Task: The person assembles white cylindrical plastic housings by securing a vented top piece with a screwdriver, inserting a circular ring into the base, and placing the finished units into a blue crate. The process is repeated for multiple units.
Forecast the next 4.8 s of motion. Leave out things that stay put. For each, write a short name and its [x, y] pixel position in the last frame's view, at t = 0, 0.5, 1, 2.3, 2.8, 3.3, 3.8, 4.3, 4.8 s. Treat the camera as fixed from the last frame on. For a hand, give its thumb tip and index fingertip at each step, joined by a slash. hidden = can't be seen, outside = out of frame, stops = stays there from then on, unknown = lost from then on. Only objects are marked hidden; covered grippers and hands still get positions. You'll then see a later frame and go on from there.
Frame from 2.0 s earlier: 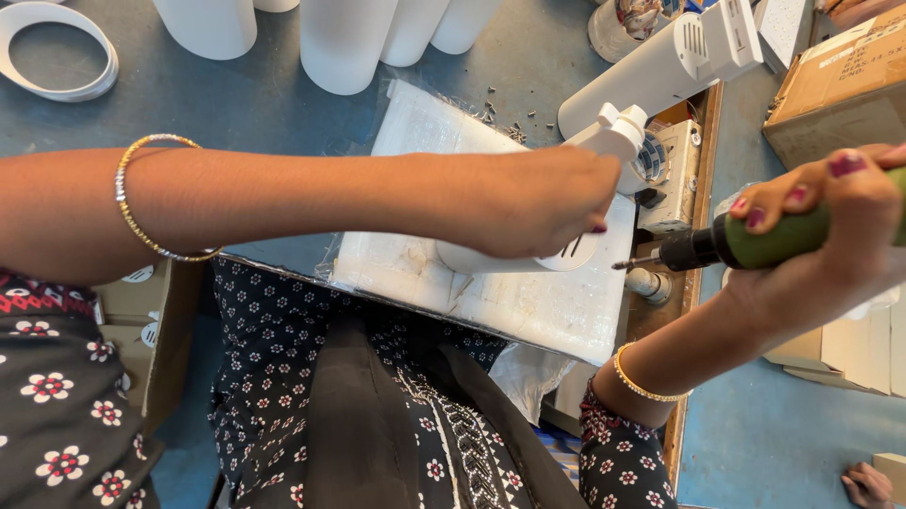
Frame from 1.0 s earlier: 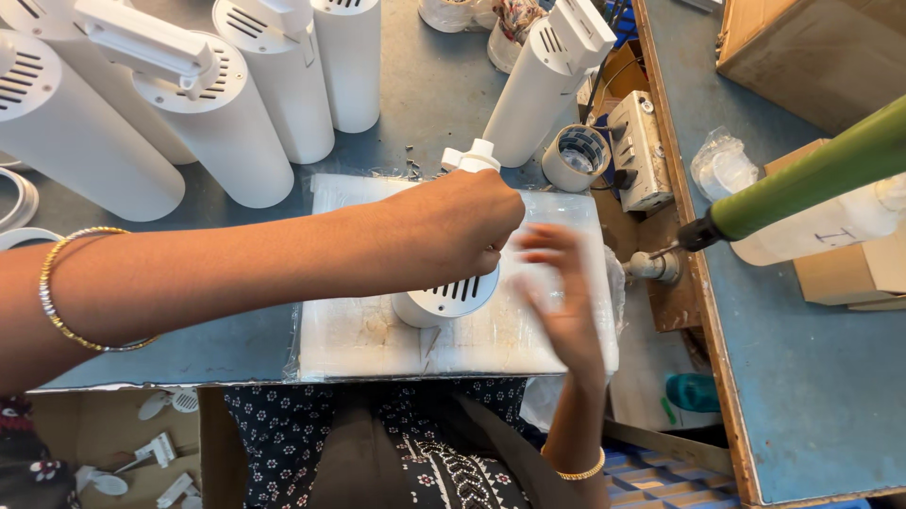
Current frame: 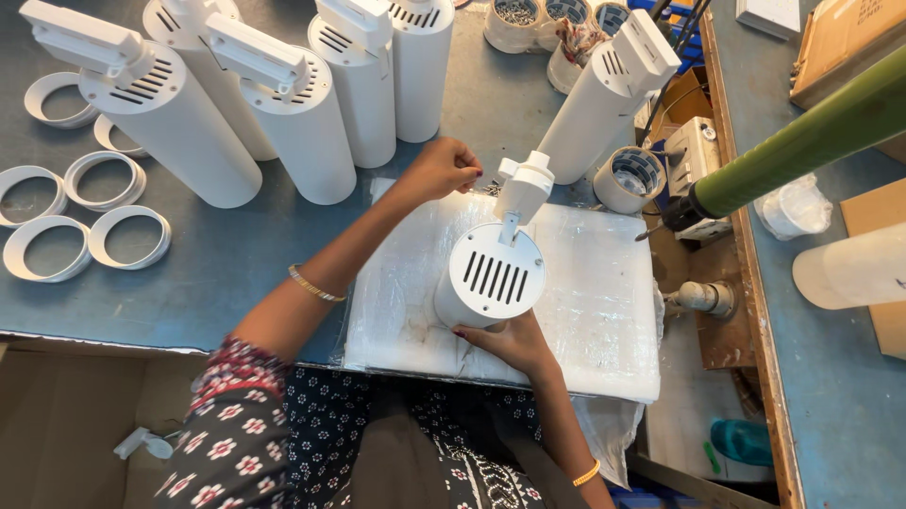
green electric screwdriver: [793, 146] [793, 146] [746, 232] [693, 196] [819, 203] [842, 202] [852, 185] stops
white vented cap with track adapter: [507, 238] [507, 238] [528, 242] [541, 244] [544, 241] [515, 155] [529, 149] [545, 139] [540, 123]
left hand: [482, 170]/[480, 174] [504, 153]/[507, 163] [597, 126]/[607, 183] [604, 141]/[591, 182] [598, 112]/[589, 161] [508, 31]/[522, 70] [504, 98]/[533, 115] [520, 123]/[527, 134] [503, 105]/[515, 113]
right hand: [460, 337]/[474, 291] [736, 271]/[863, 277] outside [772, 120]/[825, 101] outside outside [553, 172]/[560, 120] [559, 165]/[551, 153] [549, 167]/[540, 147]

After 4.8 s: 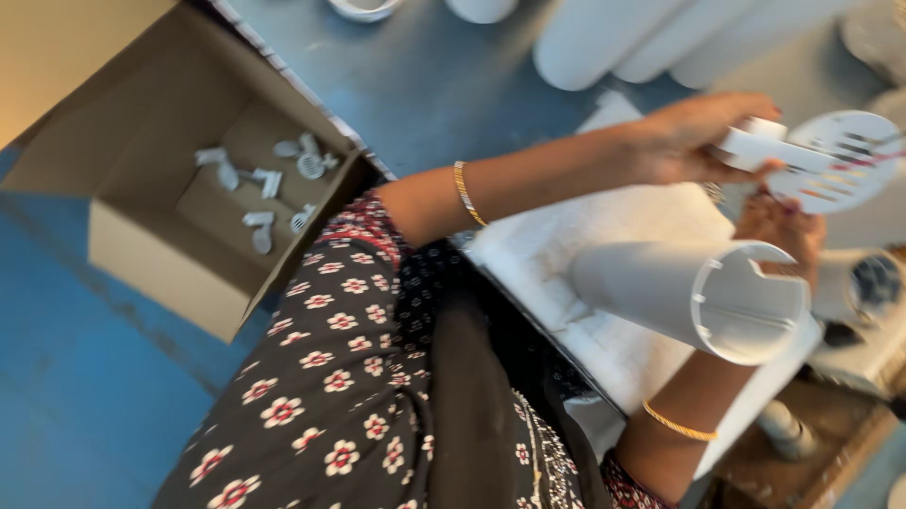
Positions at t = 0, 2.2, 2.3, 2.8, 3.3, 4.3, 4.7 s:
white cylindrical housing tube: [687, 290] [670, 290] [693, 297] [687, 306] [812, 316] [713, 322] [707, 255]
white plastic ring: hidden hidden hidden [610, 353] [674, 273] [646, 335] [623, 225]
left hand: [775, 108]/[774, 124] [234, 45]/[222, 37] [320, 62]/[313, 55] [581, 379]/[673, 301] [633, 329]/[719, 223] [594, 356]/[695, 287] [602, 292]/[655, 181]
right hand: [773, 209]/[780, 183] [658, 319]/[705, 283] [646, 307]/[698, 293] [676, 302]/[636, 266] [736, 312]/[709, 302] [666, 342]/[675, 343] outside

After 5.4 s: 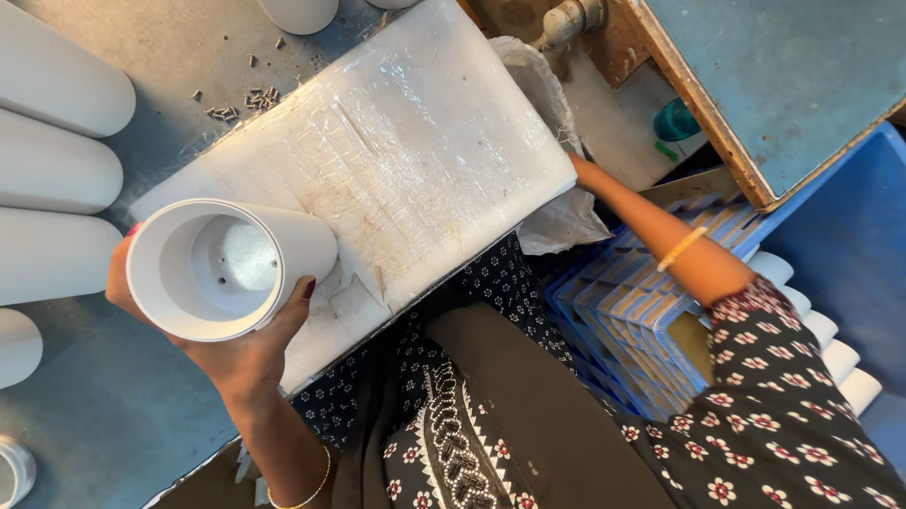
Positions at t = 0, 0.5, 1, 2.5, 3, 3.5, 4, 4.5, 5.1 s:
white cylindrical housing tube: [241, 262] [237, 263] [255, 263] [286, 224] [231, 268] [244, 262] [234, 267] [238, 258] [271, 249]
white plastic ring: [205, 270] [198, 271] [237, 267] [285, 196] [214, 267] [212, 259] [215, 265] [223, 259] [264, 234]
left hand: [317, 283]/[169, 241] [310, 283]/[170, 246] [344, 276]/[200, 237] [215, 202]/[238, 195] [174, 240]/[164, 234] [182, 277]/[161, 235] [188, 281]/[168, 227] [167, 257]/[168, 226] [222, 229]/[206, 190]
right hand: [541, 187]/[539, 183] [520, 176]/[523, 177] [529, 178]/[538, 181] [307, 160]/[323, 154] [214, 238]/[249, 208] [157, 225]/[238, 197] [182, 225]/[242, 206] [239, 241]/[262, 207] [269, 214]/[286, 190]

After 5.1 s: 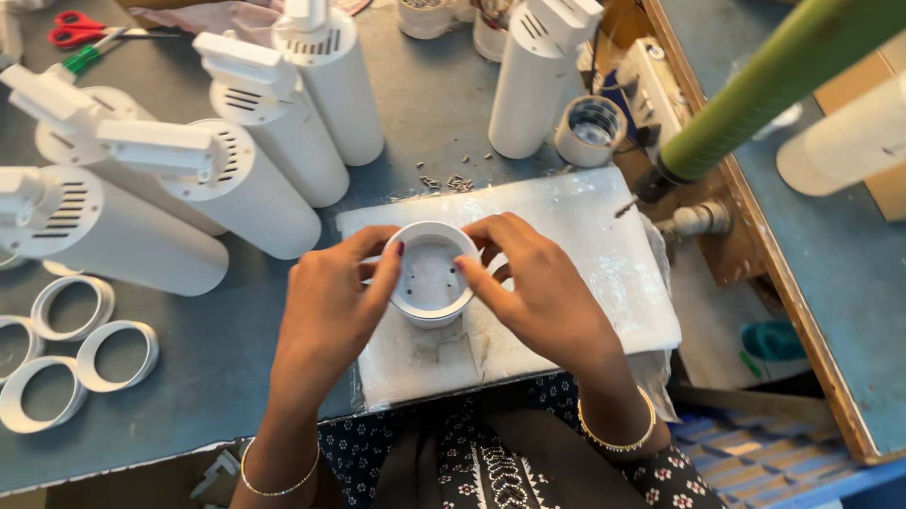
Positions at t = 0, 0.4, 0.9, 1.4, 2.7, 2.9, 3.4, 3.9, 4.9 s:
white cylindrical housing tube: [429, 283] [441, 272] [449, 268] [458, 259] [492, 273] [498, 277] [496, 276] [498, 274] [500, 282]
white plastic ring: [430, 270] [442, 262] [453, 257] [471, 244] [547, 254] [561, 260] [563, 256] [562, 254] [562, 267]
left hand: [404, 254]/[403, 223] [431, 281]/[398, 227] [428, 279]/[402, 216] [499, 314]/[437, 180] [554, 310]/[507, 203] [559, 316]/[520, 212] [559, 317]/[517, 213] [561, 318]/[520, 214] [560, 326]/[520, 221]
right hand: [452, 257]/[465, 247] [427, 218]/[487, 233] [439, 219]/[497, 222] [478, 226]/[470, 201] [548, 257]/[543, 220] [551, 242]/[550, 218] [556, 234]/[559, 214] [557, 236]/[558, 206] [557, 244]/[558, 219]

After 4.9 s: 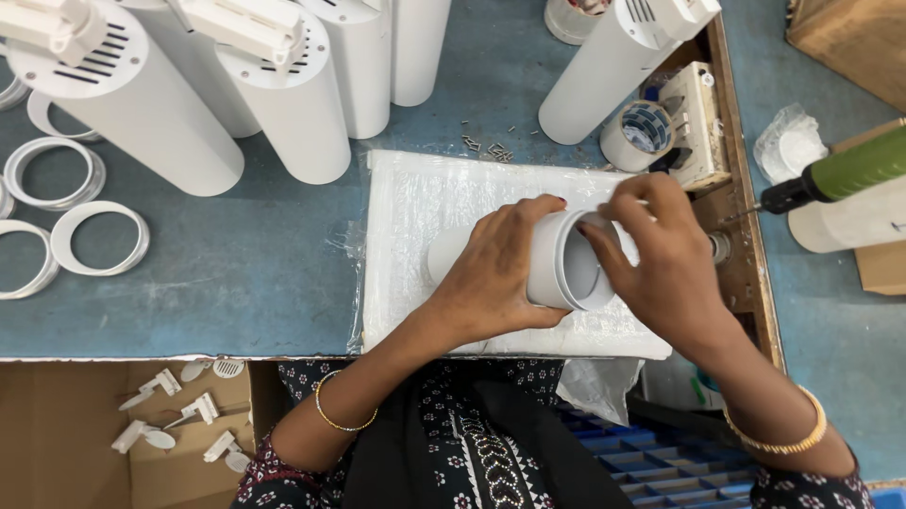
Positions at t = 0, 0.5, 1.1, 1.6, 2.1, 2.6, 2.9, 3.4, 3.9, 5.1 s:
white cylindrical housing tube: [521, 260] [516, 263] [510, 257] [462, 231] [484, 226] [485, 226] [481, 238] [724, 456] outside hidden
white plastic ring: [586, 260] [581, 268] [580, 257] [570, 294] [313, 215] [46, 171] [21, 168] hidden hidden [36, 179]
left hand: [566, 316]/[560, 205] [557, 321]/[554, 212] [547, 315]/[539, 203] [478, 291]/[465, 208] [272, 220]/[284, 193] [5, 170]/[27, 166] [12, 186]/outside [354, 260]/[366, 251] [402, 263]/[412, 258] [428, 260]/[440, 253]
right hand: [586, 236]/[597, 212] [575, 240]/[587, 224] [603, 257]/[609, 259] [608, 276]/[630, 273] [493, 262]/[528, 214] [458, 278]/[553, 183] [442, 288]/[510, 205] [798, 497]/[786, 440] outside [813, 494]/[804, 482]

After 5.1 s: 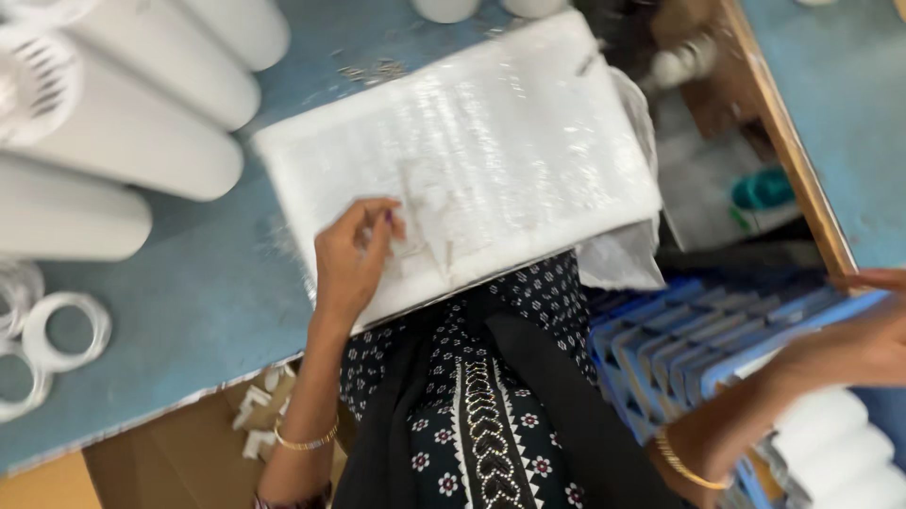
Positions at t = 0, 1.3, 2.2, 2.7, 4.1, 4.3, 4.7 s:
white cylindrical housing with vented top and adapter: [120, 120] [188, 157] [476, 174] [466, 178] [457, 168] [458, 168] [468, 168]
left hand: [384, 215]/[393, 202] [240, 141]/[124, 122] [495, 170]/[450, 92] [429, 132]/[434, 98] [451, 184]/[380, 111] [453, 184]/[382, 113] [461, 181]/[386, 114]
right hand: [872, 291]/[859, 283] [490, 180]/[493, 142] [446, 236]/[505, 161] [441, 239]/[509, 163] outside outside outside

